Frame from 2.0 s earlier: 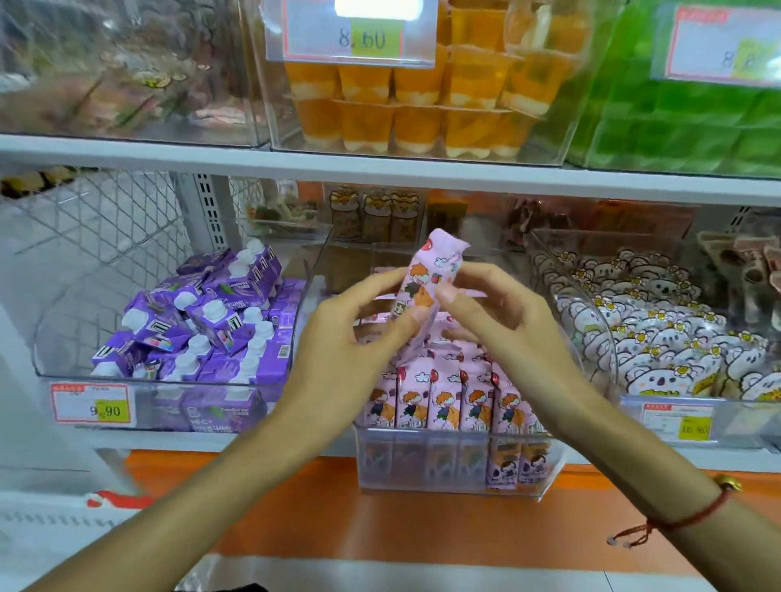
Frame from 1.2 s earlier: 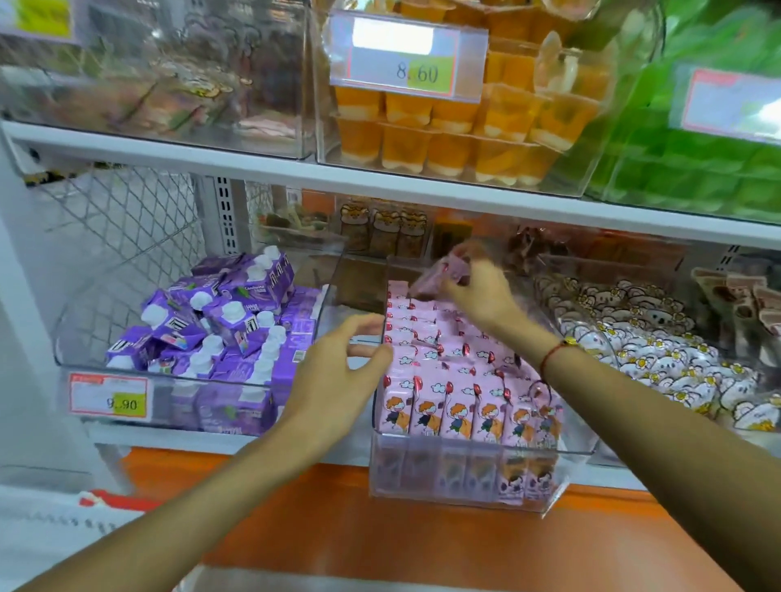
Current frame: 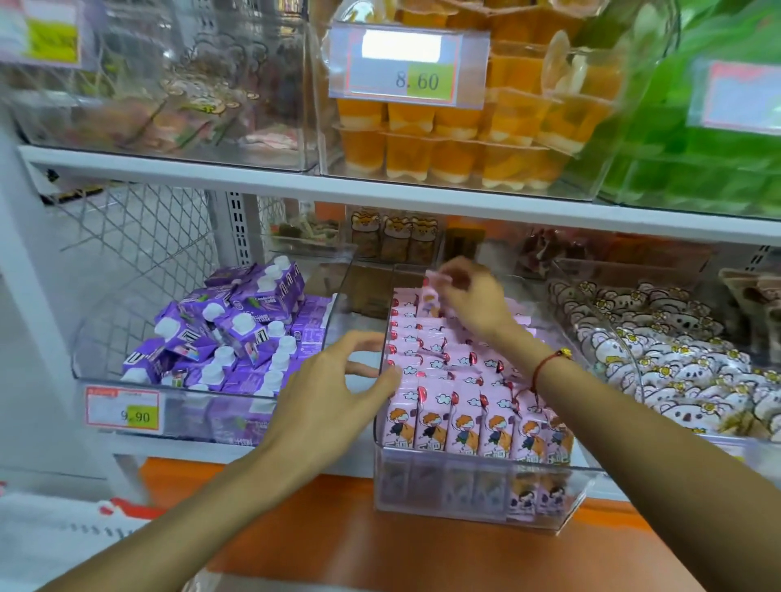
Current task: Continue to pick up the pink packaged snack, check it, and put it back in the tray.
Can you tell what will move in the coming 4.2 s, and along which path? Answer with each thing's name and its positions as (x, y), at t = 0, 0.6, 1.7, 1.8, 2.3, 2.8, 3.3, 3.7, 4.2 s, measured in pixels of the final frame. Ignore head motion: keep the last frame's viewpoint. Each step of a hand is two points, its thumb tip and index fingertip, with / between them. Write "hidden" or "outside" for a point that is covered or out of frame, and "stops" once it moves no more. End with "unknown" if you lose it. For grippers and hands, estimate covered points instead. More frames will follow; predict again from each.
pink cartoon snack packet: (430, 297) (467, 334) (469, 323) (476, 324) (461, 335) (456, 329) (448, 311) (446, 315) (409, 265)
left hand: (405, 365)/(399, 344) (453, 347)/(461, 311) (462, 352)/(466, 323) (467, 359)/(468, 319) (457, 337)/(471, 322) (440, 339)/(470, 316) (454, 336)/(432, 300) (437, 307)/(419, 289) (401, 272)/(389, 239)
right hand: (432, 274)/(434, 280) (496, 287)/(478, 290) (470, 329)/(471, 287) (470, 331)/(483, 297) (477, 330)/(471, 310) (474, 347)/(481, 305) (460, 363)/(455, 299) (478, 351)/(471, 314) (455, 362)/(462, 313)

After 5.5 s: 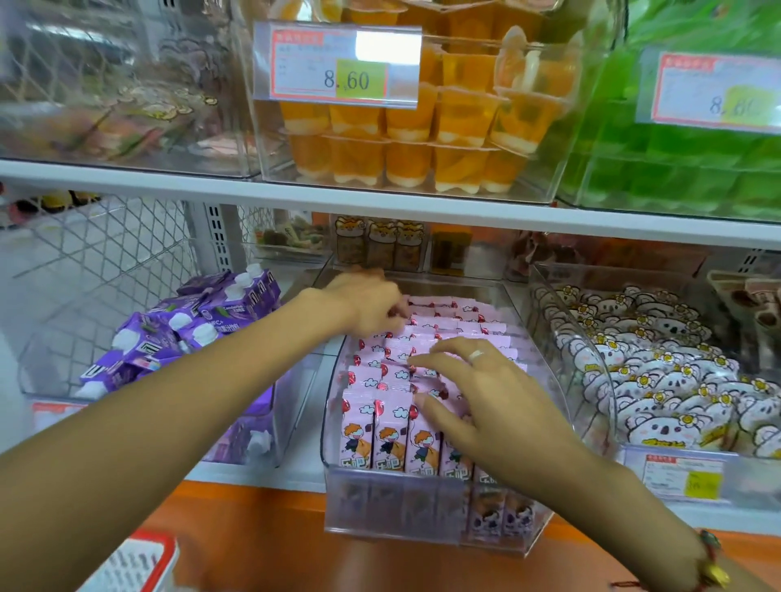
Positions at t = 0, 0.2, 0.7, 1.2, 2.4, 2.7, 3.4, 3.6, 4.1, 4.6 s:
pink cartoon snack packet: hidden hidden (369, 290) (403, 342) (423, 334) (426, 356) (419, 341) (419, 343) (395, 335) (425, 311)
left hand: (408, 316)/(413, 313) (404, 323)/(399, 323) (343, 254)/(341, 254) (365, 298)/(373, 278) (425, 353)/(425, 315) (421, 344)/(442, 349) (408, 359)/(432, 316) (412, 357)/(435, 321) (409, 340)/(385, 297) (394, 325)/(381, 286)
right hand: (414, 387)/(400, 348) (416, 405)/(403, 360) (418, 391)/(406, 359) (416, 340)/(397, 331) (439, 327)/(441, 307) (439, 330)/(436, 313) (417, 358)/(429, 299) (416, 355)/(430, 278) (416, 362)/(410, 318) (468, 304)/(449, 307)

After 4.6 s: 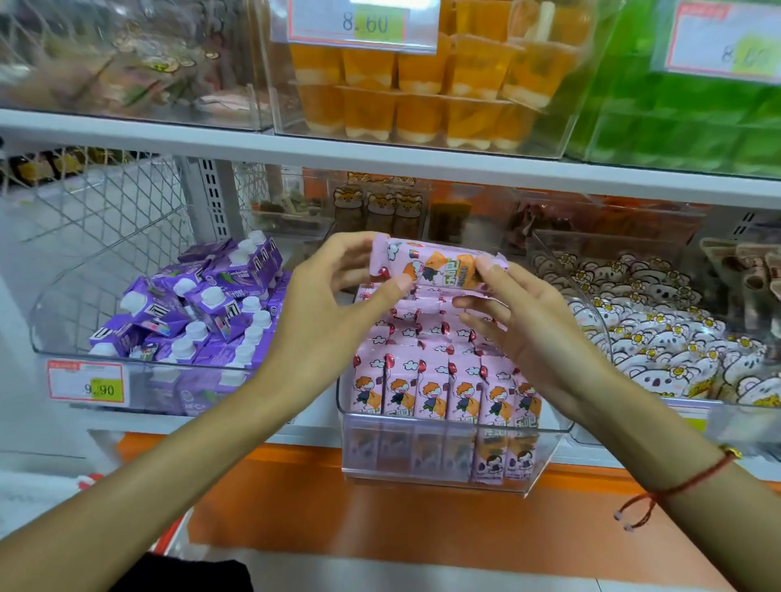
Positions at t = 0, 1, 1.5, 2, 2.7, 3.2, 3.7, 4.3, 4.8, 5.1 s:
pink cartoon snack packet: (437, 265) (402, 282) hidden hidden hidden hidden hidden hidden hidden hidden
pink cartoon snack packet: hidden hidden (402, 294) (398, 266) (442, 295) (441, 293) (438, 287) (451, 317) (442, 288) (463, 299)
left hand: (408, 277)/(394, 240) (406, 285)/(405, 264) (413, 301)/(414, 295) (398, 231)/(400, 228) (438, 316)/(442, 282) (436, 324)/(447, 279) (425, 313)/(430, 263) (435, 314)/(462, 319) (444, 320)/(449, 269) (454, 312)/(457, 273)
right hand: (478, 258)/(458, 264) (424, 359)/(424, 309) (427, 354)/(414, 327) (427, 364)/(414, 337) (435, 301)/(420, 297) (448, 296)/(442, 274) (453, 291)/(443, 264) (462, 274)/(463, 272) (457, 285)/(449, 262) (472, 273)/(453, 267)

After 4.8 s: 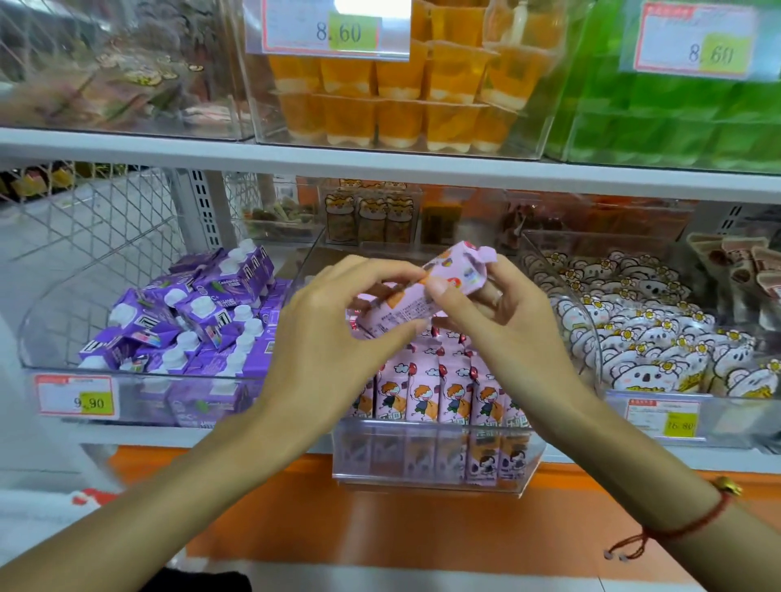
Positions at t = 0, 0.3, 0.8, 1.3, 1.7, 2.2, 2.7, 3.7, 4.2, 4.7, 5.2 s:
pink cartoon snack packet: (425, 290) (446, 300) (395, 268) (364, 247) (382, 282) (394, 303) hidden hidden hidden hidden hidden
pink cartoon snack packet: hidden hidden hidden hidden hidden hidden hidden (456, 285) (439, 290) (429, 292) (426, 318)
left hand: (428, 322)/(430, 271) (436, 314)/(440, 275) (407, 292)/(382, 265) (370, 259)/(360, 217) (401, 284)/(406, 244) (404, 316)/(401, 288) (404, 316)/(399, 311) (397, 275)/(403, 244) (435, 322)/(421, 288) (432, 322)/(424, 281) (418, 302)/(436, 315)
right hand: (437, 287)/(431, 264) (452, 274)/(435, 269) (404, 314)/(412, 277) (421, 330)/(432, 278) (412, 373)/(408, 324) (413, 375)/(405, 325) (409, 368)/(406, 338) (421, 299)/(421, 293) (447, 285)/(427, 282) (430, 297)/(442, 281) (436, 287)/(438, 282)

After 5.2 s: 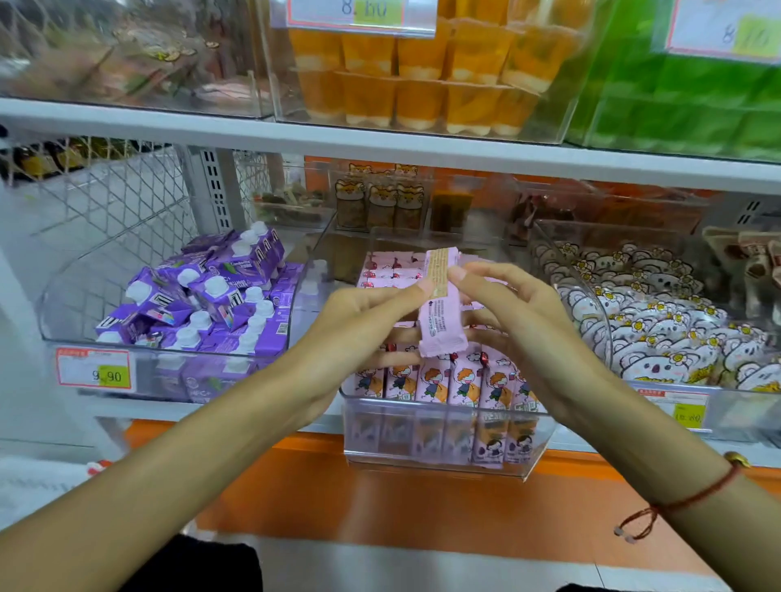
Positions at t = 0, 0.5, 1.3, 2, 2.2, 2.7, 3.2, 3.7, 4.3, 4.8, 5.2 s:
pink cartoon snack packet: (441, 302) (440, 276) (403, 234) (347, 229) (351, 243) (403, 268) (404, 298) hidden hidden hidden hidden
pink cartoon snack packet: hidden hidden hidden hidden hidden hidden hidden hidden hidden (408, 249) (464, 310)
left hand: (434, 285)/(451, 299) (418, 307)/(431, 260) (414, 256)/(414, 242) (336, 219)/(328, 180) (339, 232)/(335, 194) (408, 254)/(415, 225) (415, 306)/(420, 278) (419, 321)/(419, 319) (408, 315)/(403, 316) (405, 209)/(400, 205) (427, 287)/(427, 259)
right hand: (452, 271)/(453, 267) (439, 309)/(444, 259) (422, 307)/(445, 239) (404, 303)/(406, 276) (396, 306)/(400, 309) (397, 354)/(396, 316) (411, 365)/(415, 306) (424, 362)/(430, 312) (428, 347)/(430, 308) (432, 327)/(441, 270) (449, 301)/(448, 305)

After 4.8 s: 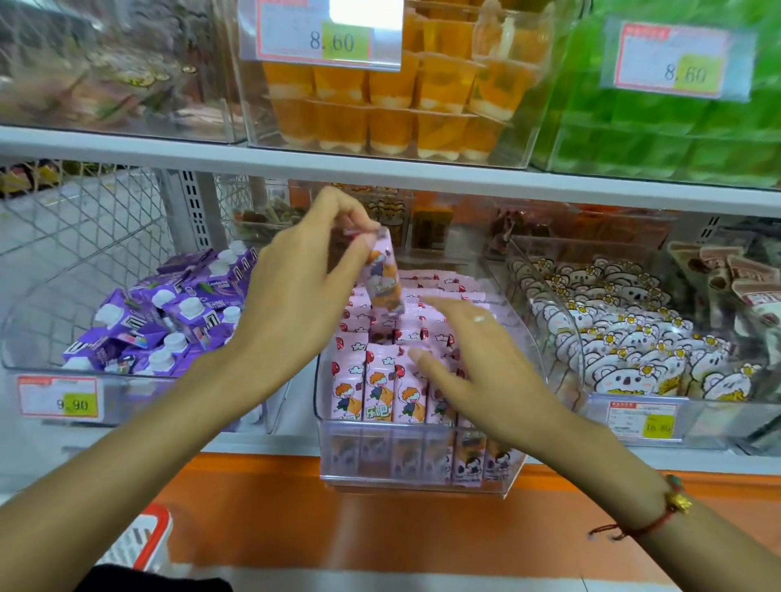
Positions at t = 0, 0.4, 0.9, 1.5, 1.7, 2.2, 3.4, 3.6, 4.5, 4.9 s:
pink cartoon snack packet: (381, 271) (438, 329) (441, 330) (437, 309) (432, 339) (431, 313) (384, 276) (379, 280) (384, 334) hidden
left hand: (377, 232)/(372, 228) (400, 307)/(400, 280) (451, 357)/(425, 324) (432, 337)/(430, 292) (432, 338)/(430, 337) (420, 339)/(425, 295) (400, 286)/(372, 244) (381, 280)/(374, 244) (394, 340)/(391, 316) (395, 345)/(394, 336)
right hand: (408, 346)/(416, 289) (423, 320)/(422, 324) (429, 318)/(435, 331) (438, 299)/(434, 286) (431, 309)/(423, 331) (434, 310)/(428, 293) (394, 328)/(399, 286) (401, 332)/(408, 279) (387, 366)/(387, 341) (404, 372)/(404, 324)

